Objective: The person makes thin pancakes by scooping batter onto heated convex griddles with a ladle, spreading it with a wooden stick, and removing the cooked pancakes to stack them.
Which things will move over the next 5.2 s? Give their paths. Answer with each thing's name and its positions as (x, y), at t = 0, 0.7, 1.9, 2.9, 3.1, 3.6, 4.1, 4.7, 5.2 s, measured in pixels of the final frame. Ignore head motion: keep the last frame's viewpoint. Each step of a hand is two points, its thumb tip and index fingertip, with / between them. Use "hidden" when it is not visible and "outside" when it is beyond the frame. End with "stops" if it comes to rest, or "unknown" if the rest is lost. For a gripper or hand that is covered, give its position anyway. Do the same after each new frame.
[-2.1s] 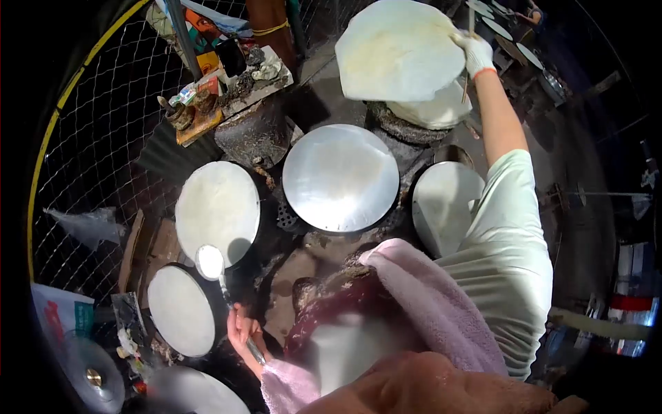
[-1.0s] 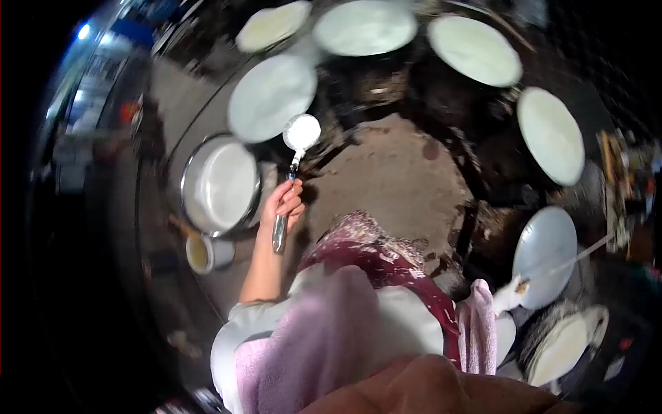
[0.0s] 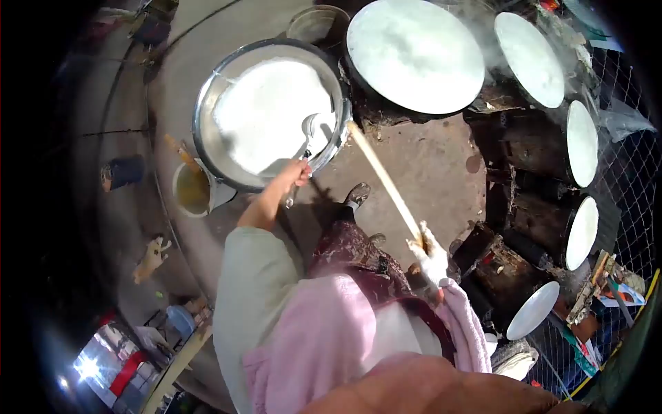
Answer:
metal ladle with blue handle: (306, 154) (219, 231) (551, 360) (582, 317) (580, 308) (592, 294) (587, 293) (584, 297) (581, 291)
flat wooden spreading stick: (393, 194) (407, 245) (494, 360) (528, 354) (545, 341) (537, 350) (540, 349) (549, 330) (546, 331)
left hand: (306, 158)/(308, 170) (221, 252)/(244, 264) (551, 357)/(543, 362) (575, 316)/(576, 312) (577, 308)/(576, 304) (586, 297)/(584, 296) (580, 298)/(577, 296) (576, 305)/(574, 304) (572, 300)/(570, 299)
right hand: (413, 245)/(425, 227) (427, 305)/(436, 287) (467, 365)/(469, 365) (521, 350)/(517, 351) (530, 348)/(527, 348) (524, 355)/(521, 354) (525, 359)/(524, 355) (527, 353)/(527, 348) (525, 358)/(526, 352)

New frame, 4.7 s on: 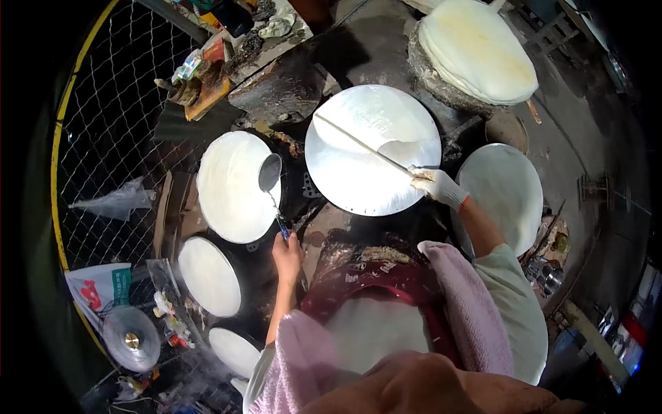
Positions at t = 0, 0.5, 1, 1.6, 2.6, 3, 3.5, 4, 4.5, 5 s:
metal ladle with blue handle: (277, 209) (278, 219) (297, 163) (336, 221) (249, 251) (283, 257) (298, 248) (314, 242) (383, 145) (355, 187)
flat wooden spreading stick: (370, 148) (374, 155) (387, 125) (400, 181) (366, 183) (390, 184) (412, 153) (442, 183) (424, 192) (404, 193)
left hand: (293, 233)/(295, 236) (294, 239)/(297, 244) (302, 192)/(295, 195) (320, 249)/(317, 242) (262, 271)/(264, 271) (300, 282)/(301, 281) (314, 275)/(314, 274) (329, 270)/(329, 271) (383, 165)/(382, 170) (363, 196)/(364, 202)
right hand: (417, 180)/(414, 171) (429, 171)/(423, 164) (436, 159)/(430, 152) (405, 233)/(401, 232) (378, 230)/(387, 230) (410, 229)/(418, 228) (429, 202)/(444, 189) (425, 232)/(431, 220) (433, 245)/(433, 236) (390, 240)/(391, 234)

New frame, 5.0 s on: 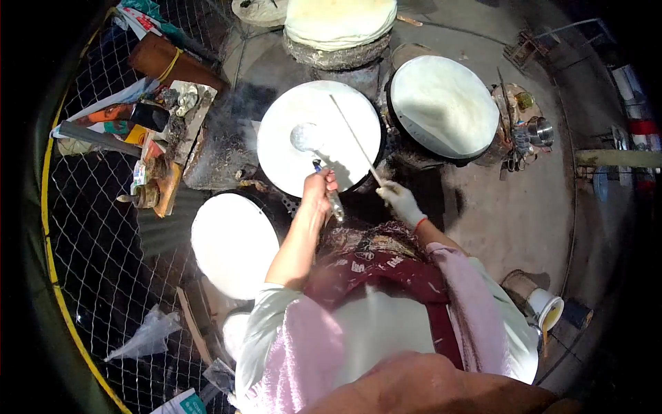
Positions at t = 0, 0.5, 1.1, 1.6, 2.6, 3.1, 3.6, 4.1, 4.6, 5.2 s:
metal ladle with blue handle: (317, 165) (279, 170) (349, 179) (354, 175) (303, 138) (360, 100) (496, 84) (458, 88) (436, 135) (412, 170)
flat wooden spreading stick: (359, 145) (336, 169) (415, 108) (480, 11) outside outside (507, 63) (498, 106) (480, 102) (479, 97)
thin round pancake: (444, 107) (444, 107) (446, 103) (485, 55) outside (349, 6) (378, 9) stops
left hand: (327, 168)/(331, 171) (279, 189)/(294, 190) (338, 206)/(361, 195) (350, 201)/(368, 195) (309, 158)/(326, 156) (373, 121)/(387, 123) (503, 98)/(505, 106) (469, 110)/(460, 108) (451, 158)/(446, 159) (438, 188)/(435, 188)
right hand: (378, 189)/(376, 186) (380, 195)/(380, 187) (450, 123)/(445, 106) (503, 34)/(499, 19) outside (397, 10)/(402, 9) (519, 101)/(520, 90) (514, 142)/(515, 130) (499, 138)/(495, 135) (503, 127)/(500, 123)

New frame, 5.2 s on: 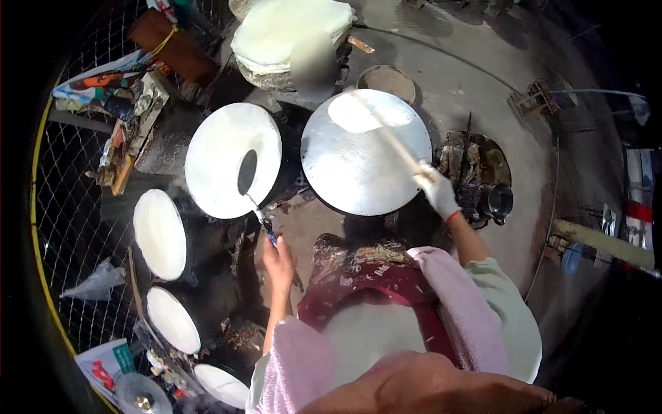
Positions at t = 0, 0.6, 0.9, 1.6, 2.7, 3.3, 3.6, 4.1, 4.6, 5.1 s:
metal ladle with blue handle: (260, 214) (275, 228) (283, 238) (297, 192) (272, 284) (272, 301) (299, 294) (330, 288) (333, 287) (337, 274)
flat wooden spreading stick: (393, 140) (368, 140) (382, 116) (396, 154) (344, 202) (398, 184) (390, 183) (413, 154) (402, 123) (437, 137)
left hand: (281, 236)/(283, 235) (299, 244)/(302, 245) (307, 250)/(310, 251) (312, 217)/(306, 218) (291, 302)/(287, 296) (295, 315)/(292, 312) (324, 309)/(321, 305) (354, 301)/(350, 298) (360, 302)/(354, 300) (361, 294)/(356, 291)
right hand: (414, 179)/(414, 173) (413, 168)/(407, 160) (421, 141)/(416, 132) (430, 155)/(420, 146) (344, 221)/(345, 223) (402, 210)/(404, 214) (415, 216)/(420, 214) (442, 183)/(445, 182) (438, 145)/(437, 137) (446, 179)/(446, 166)

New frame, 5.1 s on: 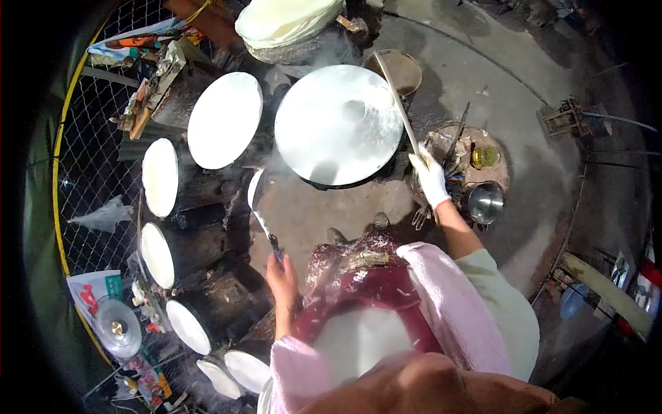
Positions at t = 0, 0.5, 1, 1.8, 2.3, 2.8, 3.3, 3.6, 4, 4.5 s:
metal ladle with blue handle: (266, 230) (274, 215) (314, 136) (268, 188) (186, 266) (166, 305) (159, 307) (152, 298) (146, 279) (149, 237)
flat wooden spreading stick: (402, 114) (377, 148) (386, 164) (387, 157) (264, 203) (155, 227) (147, 219) (128, 204) (114, 138) outside
thin round pancake: (160, 177) (160, 177) (160, 177) (160, 177) (160, 177) (160, 177) (160, 179) (151, 176) (139, 146) outside
left hand: (284, 255)/(282, 252) (292, 239)/(291, 237) (321, 148)/(322, 151) (269, 213)/(276, 211) (193, 277)/(197, 277) (172, 311)/(172, 307) (164, 314)/(162, 308) (157, 305)/(155, 299) (150, 286)/(149, 281) (151, 248)/(152, 241)
right hand: (407, 159)/(413, 147) (403, 187)/(402, 181) (400, 204)/(404, 194) (391, 189)/(396, 180) (300, 228)/(303, 211) (173, 227)/(176, 219) (157, 217)/(150, 205) (145, 202)/(140, 195) (119, 149)/(119, 137) outside

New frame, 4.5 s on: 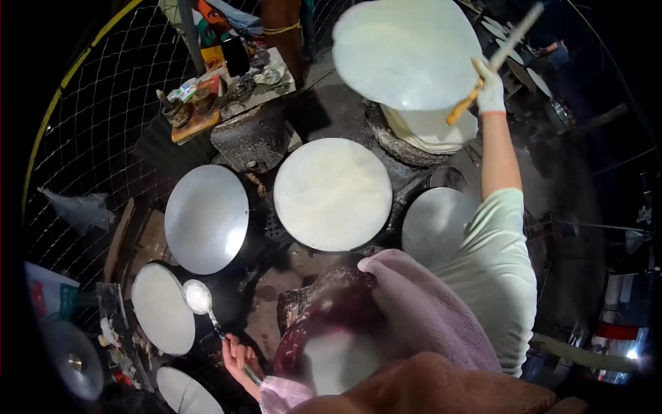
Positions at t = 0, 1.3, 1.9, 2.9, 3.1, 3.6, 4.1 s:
metal ladle with blue handle: (217, 327) outside outside outside outside outside (203, 296)
flat wooden spreading stick: (494, 64) (301, 326) outside outside outside (305, 369) (291, 234)
thin round pancake: (408, 54) (403, 97) stops
left hand: (220, 343)/(227, 335) outside outside outside outside outside (202, 304)/(214, 310)
right hand: (474, 60)/(473, 58) (325, 336)/(316, 324) outside outside (367, 411)/(353, 410) (351, 370)/(342, 360) (330, 264)/(328, 249)

